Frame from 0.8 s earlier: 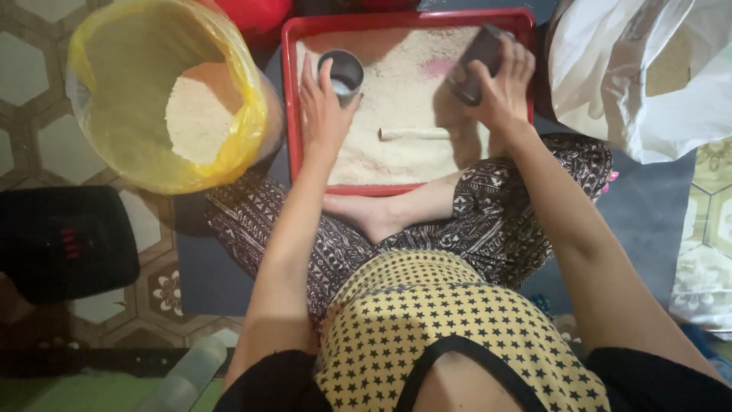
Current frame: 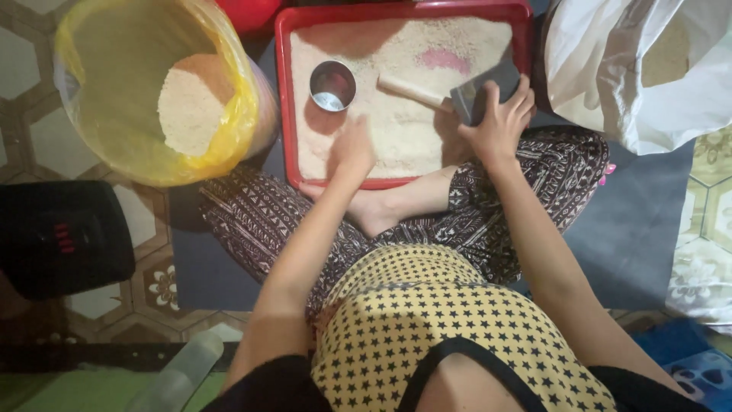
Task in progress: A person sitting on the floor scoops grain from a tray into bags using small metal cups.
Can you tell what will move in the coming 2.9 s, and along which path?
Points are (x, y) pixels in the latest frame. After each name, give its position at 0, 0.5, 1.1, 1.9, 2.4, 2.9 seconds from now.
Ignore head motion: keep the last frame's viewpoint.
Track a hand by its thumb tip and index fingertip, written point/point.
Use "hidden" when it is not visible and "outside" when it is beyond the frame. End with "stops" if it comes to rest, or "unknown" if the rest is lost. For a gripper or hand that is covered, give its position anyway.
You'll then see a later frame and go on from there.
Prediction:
small metal cup: (332, 86) (332, 86) (332, 86) (332, 86) (340, 79) (399, 93)
large gray metal cup: (484, 94) (454, 105) (477, 55) (464, 84) (457, 85) (476, 55)
pale cylindrical stick: (414, 93) (414, 93) (412, 61) (401, 47) stops
left hand: (373, 146)/(364, 119) (404, 136)/(368, 110) (406, 78)/(414, 58) (397, 110)/(387, 85) (364, 99)/(336, 51) (410, 118)/(395, 64)
right hand: (463, 124)/(488, 87) (424, 121)/(465, 93) (444, 82)/(485, 46) (433, 97)/(477, 69) (479, 88)/(495, 83) (450, 73)/(503, 36)

